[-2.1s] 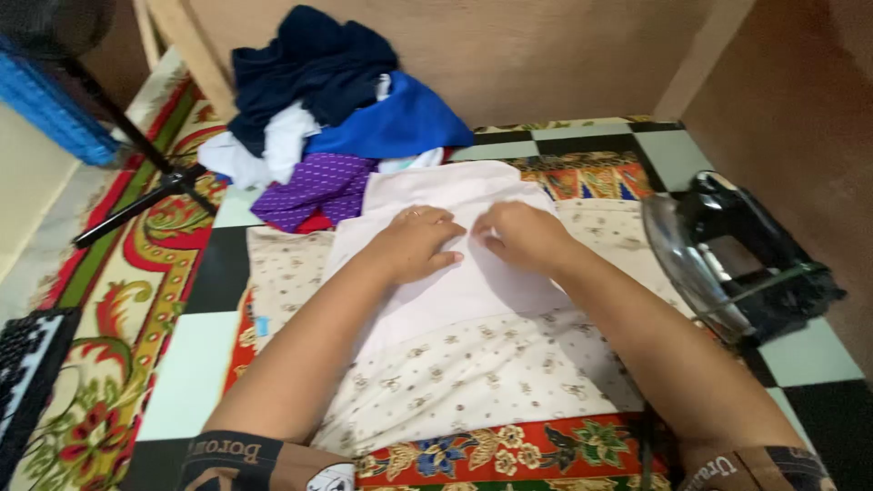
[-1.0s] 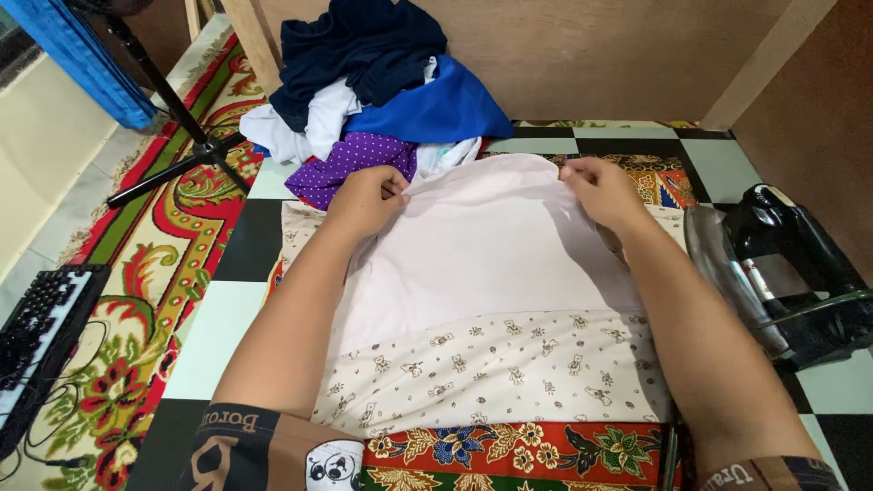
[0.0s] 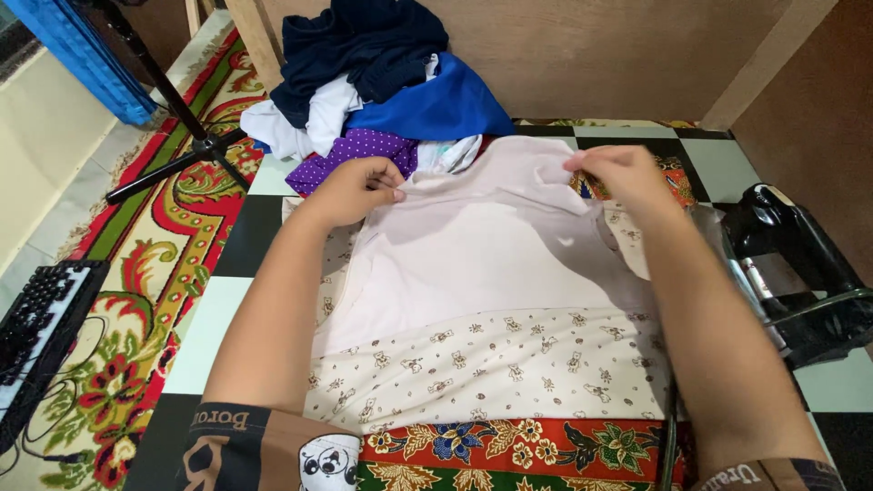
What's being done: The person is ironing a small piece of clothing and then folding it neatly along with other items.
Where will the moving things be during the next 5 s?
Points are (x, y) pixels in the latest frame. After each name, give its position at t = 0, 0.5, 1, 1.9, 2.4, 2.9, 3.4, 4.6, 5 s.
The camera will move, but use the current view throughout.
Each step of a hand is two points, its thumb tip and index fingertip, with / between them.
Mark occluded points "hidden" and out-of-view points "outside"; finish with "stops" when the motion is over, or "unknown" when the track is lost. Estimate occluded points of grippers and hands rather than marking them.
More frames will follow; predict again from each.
pale pink baby shirt: (484, 245) (478, 268) stops
left hand: (402, 199)/(401, 190) (387, 207)/(394, 201) (400, 239)/(386, 227) (392, 231)/(394, 207) (416, 208)/(414, 203) (439, 210)/(436, 202) (444, 207)/(437, 205) (443, 206)/(429, 188) (401, 208)/(390, 203)
right hand: (581, 160)/(569, 165) (565, 197)/(563, 197) (555, 235)/(562, 228) (548, 224)/(546, 215) (555, 205)/(546, 209) (551, 230)/(536, 219) (546, 229)/(541, 222) (529, 215)/(535, 201) (555, 207)/(562, 206)

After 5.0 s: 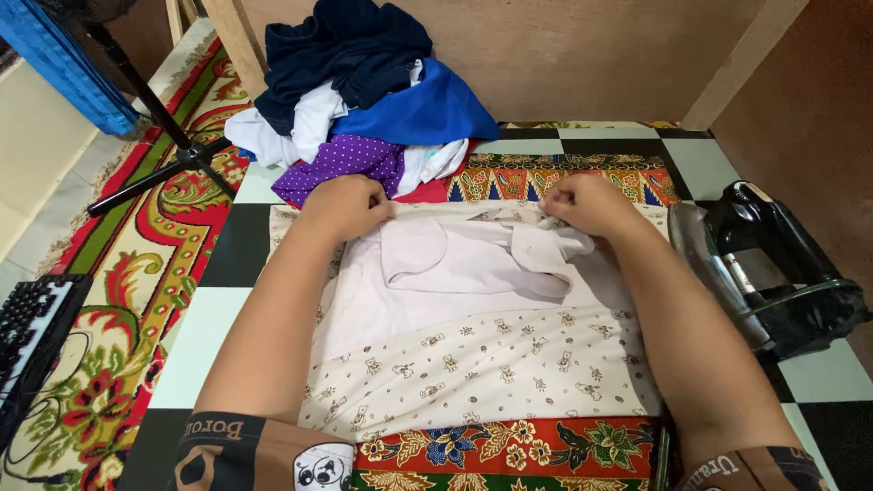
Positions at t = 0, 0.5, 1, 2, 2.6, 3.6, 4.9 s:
pale pink baby shirt: (472, 273) (473, 272) (474, 272) (457, 270) (471, 279) (466, 279) (481, 290)
left hand: (391, 213)/(379, 208) (398, 189)/(387, 178) (427, 225)/(419, 218) (547, 289)/(539, 278) (468, 240)/(466, 237) (390, 280)/(380, 251) (400, 260)/(386, 252)
right hand: (542, 209)/(549, 207) (549, 188)/(551, 182) (562, 262)/(530, 236) (575, 225)/(564, 209) (550, 222)/(548, 220) (537, 260)/(557, 238) (537, 231)/(534, 225)

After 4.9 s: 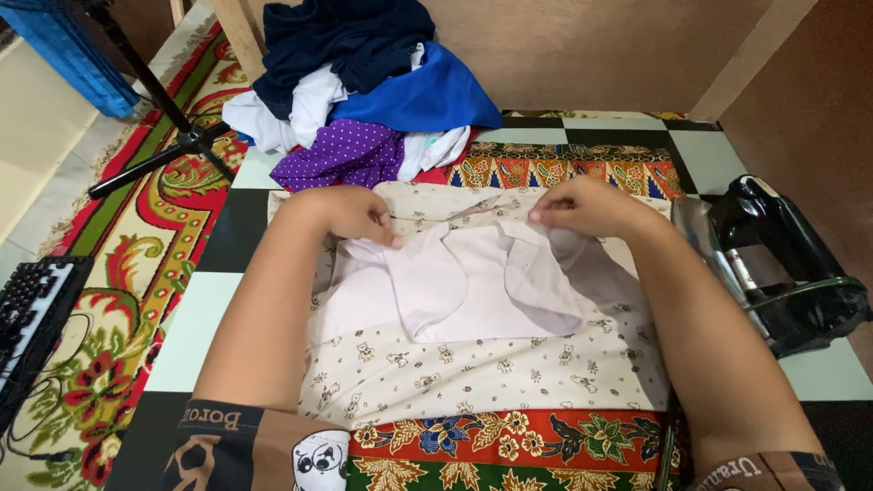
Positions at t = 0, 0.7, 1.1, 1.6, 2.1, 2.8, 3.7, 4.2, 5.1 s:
pale pink baby shirt: (477, 282) (475, 280) (477, 281) (454, 268) (457, 268) (477, 289) (476, 285) (468, 285) (460, 279)
left hand: (395, 250)/(381, 242) (411, 232)/(394, 230) (440, 251)/(423, 225) (529, 297)/(536, 282) (516, 312)/(526, 295) (503, 210)/(500, 207) (494, 229)/(497, 218) (448, 223)/(447, 220) (363, 243)/(366, 236)
right hand: (536, 223)/(533, 217) (529, 221)/(528, 219) (513, 233)/(524, 223) (562, 243)/(559, 220) (571, 215)/(571, 206) (566, 209)/(570, 210) (583, 220)/(587, 206) (530, 230)/(524, 222) (454, 221)/(458, 218)

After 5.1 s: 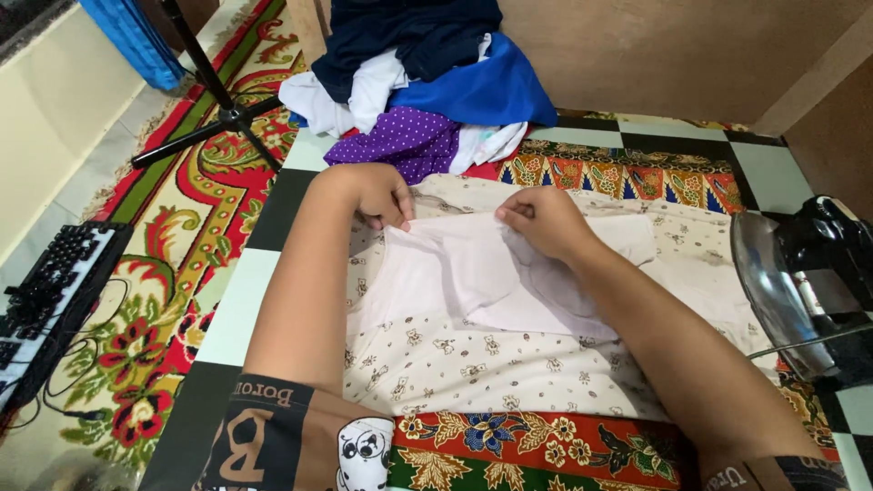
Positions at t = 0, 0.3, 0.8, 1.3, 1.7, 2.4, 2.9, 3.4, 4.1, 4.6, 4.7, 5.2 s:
pale pink baby shirt: (498, 276) (497, 273) (511, 266) (518, 263) (523, 259) (538, 281) (568, 266) (576, 274) (572, 278) (601, 306) (647, 316) (717, 310)
black electric iron: (808, 289) (808, 289) (808, 289) (808, 289) (808, 289) (808, 289) (808, 289) (808, 289) (808, 289) (808, 289) (808, 289) (745, 281)
left hand: (405, 231)/(407, 225) (411, 229)/(402, 226) (403, 244)/(402, 225) (385, 240)/(409, 224) (402, 237)/(405, 227) (443, 289)/(449, 249) (455, 301)/(470, 276) (455, 300)/(474, 273) (462, 308)/(479, 279) (534, 281)/(552, 251) (577, 279)/(606, 249) (727, 332)/(796, 293)
right hand: (498, 218)/(502, 214) (498, 216)/(497, 212) (463, 313)/(463, 286) (484, 303)/(473, 290) (460, 300)/(474, 297) (495, 272)/(493, 236) (487, 309)/(484, 301) (481, 333)/(490, 311) (478, 319)/(487, 317) (575, 259)/(569, 254) (645, 239)/(638, 233) (783, 256)/(818, 227)

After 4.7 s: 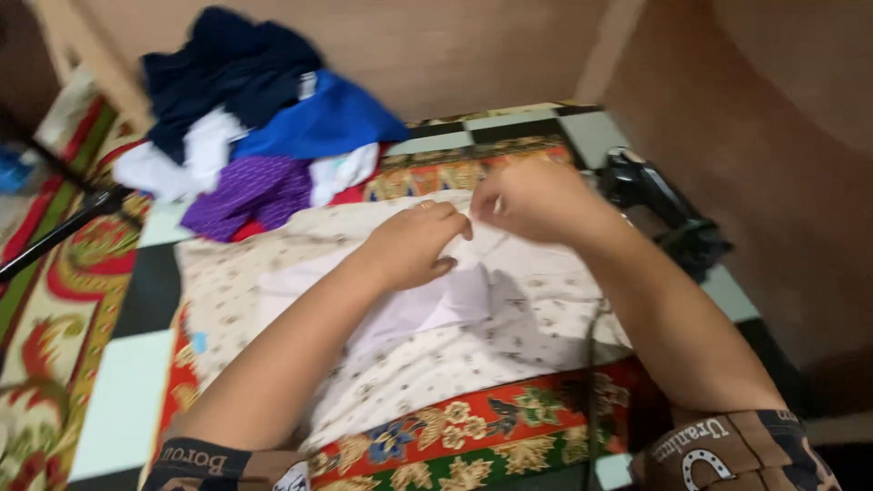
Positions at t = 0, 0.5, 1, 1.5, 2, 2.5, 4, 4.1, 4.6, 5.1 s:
pale pink baby shirt: (416, 293) (466, 270) (466, 270) (374, 293) (360, 282) (364, 284) (380, 289) stops
black electric iron: (662, 215) (611, 225) (615, 187) (475, 235) (469, 258) (485, 247) (498, 218) (492, 214) (492, 217) (517, 209)
left hand: (450, 269)/(465, 235) (588, 275)/(623, 226) (479, 230)/(501, 191) (369, 239)/(381, 231) (373, 237)/(386, 225) (394, 246)/(396, 231) (406, 290)/(397, 237) (405, 288)/(396, 236) (412, 292)/(417, 252) (412, 291)/(415, 259)
right hand: (488, 218)/(483, 215) (611, 198)/(630, 166) (631, 167)/(642, 131) (466, 220)/(434, 189) (464, 261)/(436, 224) (473, 249)/(447, 214) (484, 209)/(475, 175) (473, 208)/(473, 170) (478, 211)/(473, 175) (501, 197)/(503, 165)

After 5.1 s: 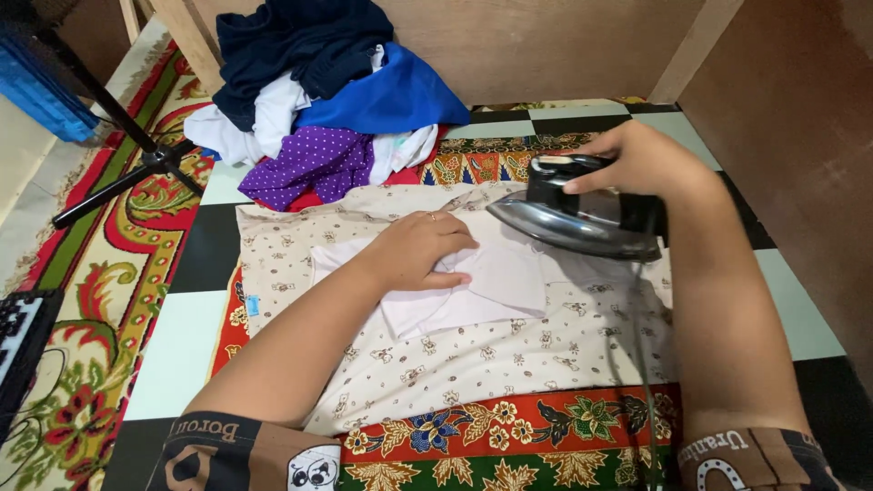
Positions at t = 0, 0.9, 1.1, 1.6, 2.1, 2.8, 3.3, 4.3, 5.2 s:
pale pink baby shirt: (453, 280) (448, 283) (445, 286) (449, 284) (434, 289) (423, 279) (397, 276) (413, 290) (421, 297)
black electric iron: (580, 209) (545, 240) (541, 247) (539, 260) (496, 256) (458, 290) (451, 285) (434, 255) (400, 251)
left hand: (465, 282)/(471, 249) (444, 247)/(466, 245) (444, 247)/(466, 245) (441, 249)/(464, 246) (439, 235)/(452, 224) (383, 282)/(386, 265) (395, 260)/(392, 260) (330, 264)/(342, 243) (320, 259)/(336, 230)
right hand: (570, 194)/(575, 159) (554, 233)/(526, 195) (555, 244)/(521, 207) (556, 259)/(517, 222) (493, 258)/(473, 214) (460, 291)/(434, 244) (449, 291)/(427, 246) (432, 249)/(423, 205) (383, 250)/(383, 207)

